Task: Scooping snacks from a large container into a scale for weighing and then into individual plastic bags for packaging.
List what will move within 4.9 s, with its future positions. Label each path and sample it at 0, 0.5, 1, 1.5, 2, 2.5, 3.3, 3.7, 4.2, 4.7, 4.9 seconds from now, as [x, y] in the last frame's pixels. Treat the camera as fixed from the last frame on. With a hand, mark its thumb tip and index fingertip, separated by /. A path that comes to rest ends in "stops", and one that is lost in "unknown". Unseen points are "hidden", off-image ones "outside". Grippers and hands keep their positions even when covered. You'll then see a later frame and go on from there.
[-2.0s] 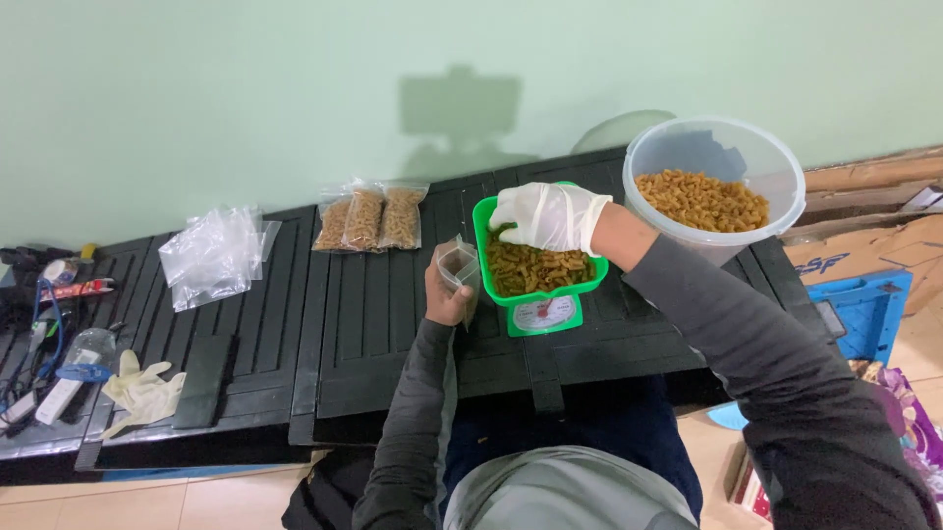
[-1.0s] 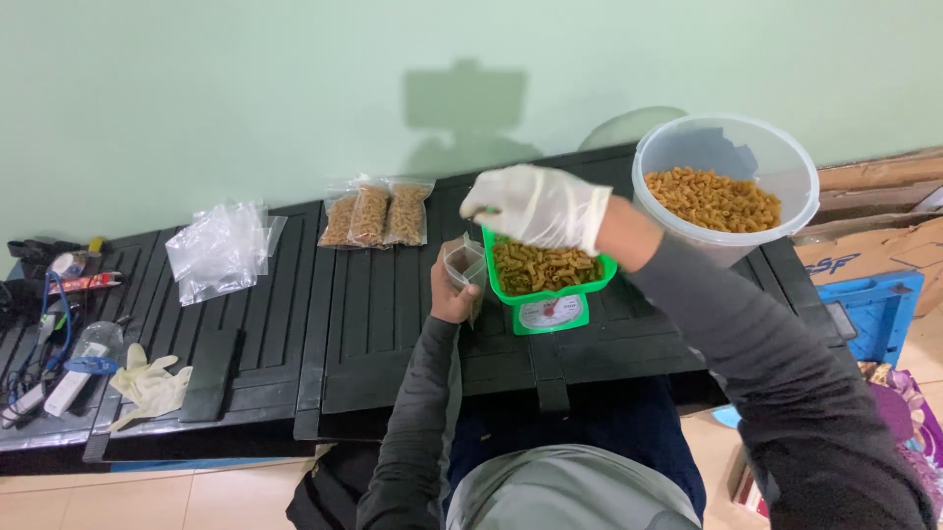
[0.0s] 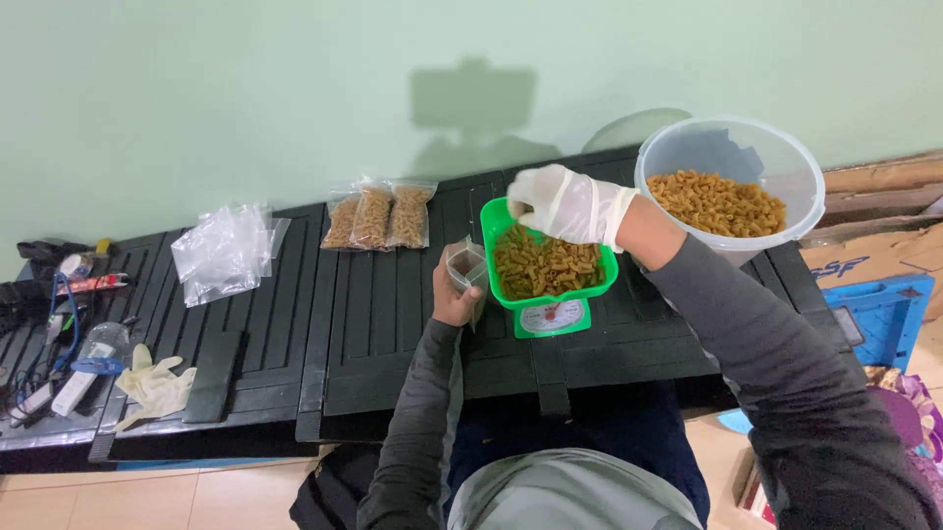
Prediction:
right hand: [520, 218]/[522, 213] [471, 222]/[464, 225] [526, 241]/[534, 228] [519, 243]/[524, 241] [526, 228]/[523, 221] [462, 242]/[457, 234] [522, 227]/[527, 229] [528, 218]/[527, 214] [478, 223]/[468, 222] [524, 225]/[519, 218] [530, 236]/[525, 229]

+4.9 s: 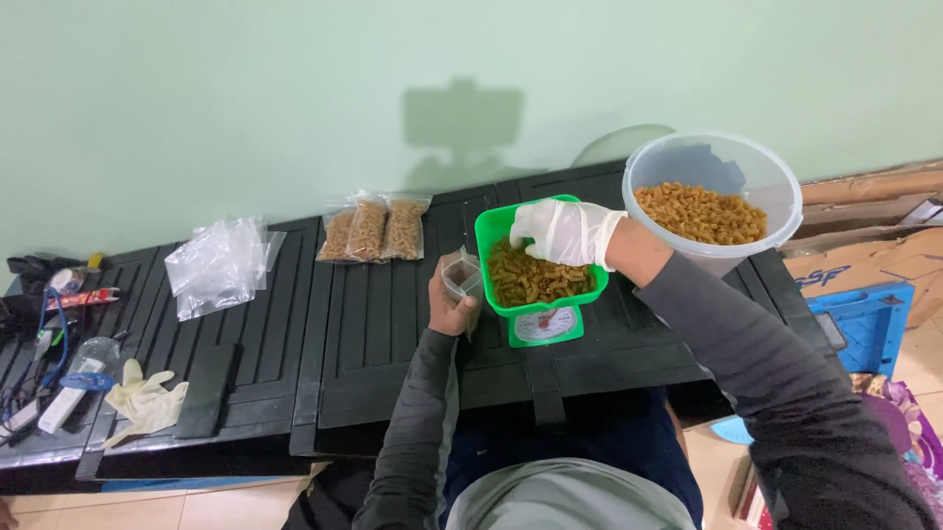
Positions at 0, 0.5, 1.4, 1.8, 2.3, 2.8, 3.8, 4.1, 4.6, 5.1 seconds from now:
right hand: [522, 246]/[518, 240] [522, 228]/[517, 219] [545, 219]/[544, 218] [606, 238]/[600, 245] [533, 272]/[537, 260] [528, 256]/[529, 245] [534, 231]/[541, 236] [542, 237]/[545, 238] [526, 271]/[523, 253] [518, 251]/[517, 240]

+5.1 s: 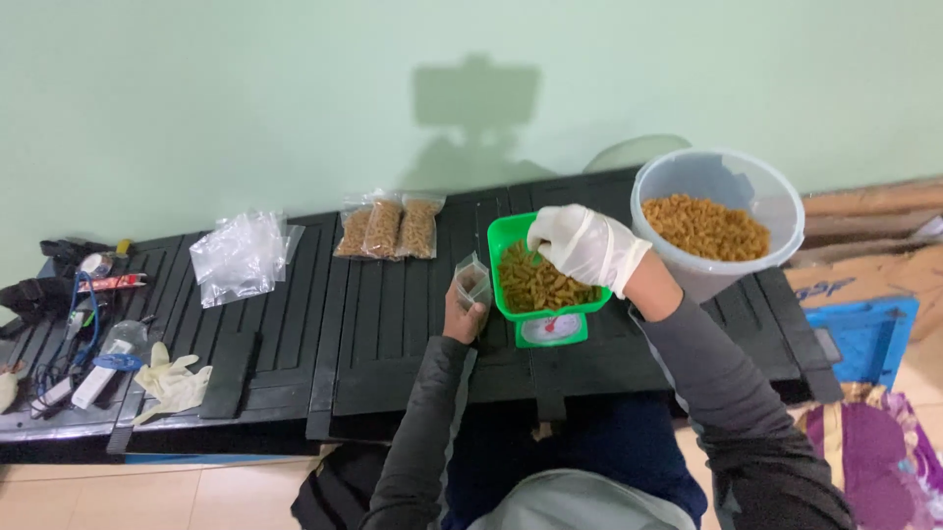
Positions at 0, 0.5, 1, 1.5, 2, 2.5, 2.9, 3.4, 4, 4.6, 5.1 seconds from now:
right hand: [532, 259]/[531, 249] [481, 264]/[483, 261] [536, 244]/[532, 240] [528, 278]/[527, 262] [486, 264]/[490, 259] [537, 250]/[538, 247] [527, 271]/[533, 256] [535, 257]/[540, 248] [513, 250]/[510, 249] [523, 262]/[528, 258] [509, 259]/[511, 252]

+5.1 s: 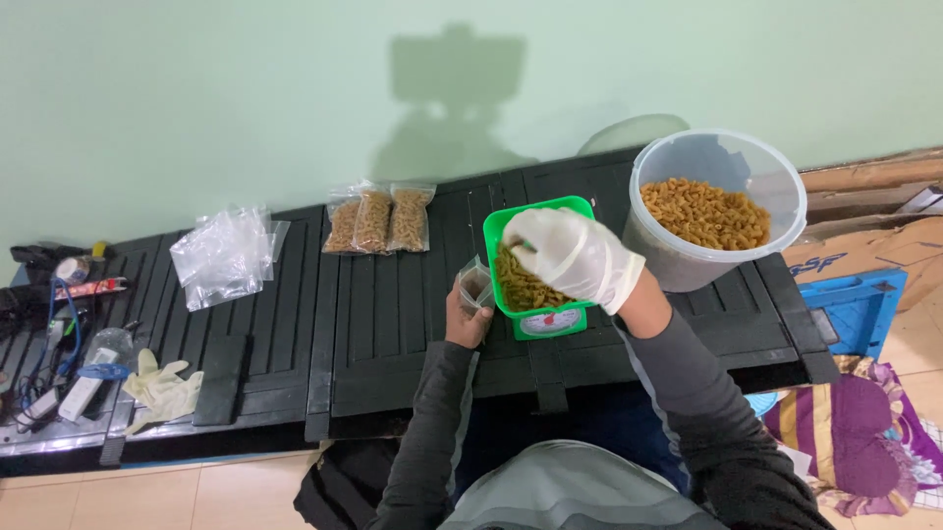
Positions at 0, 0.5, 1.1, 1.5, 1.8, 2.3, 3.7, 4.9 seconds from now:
right hand: [510, 252]/[512, 245] [501, 238]/[498, 245] [527, 261]/[529, 249] [535, 256]/[536, 243] [493, 258]/[497, 254] [535, 251]/[535, 243] [539, 242]/[531, 235] [484, 274]/[485, 263]

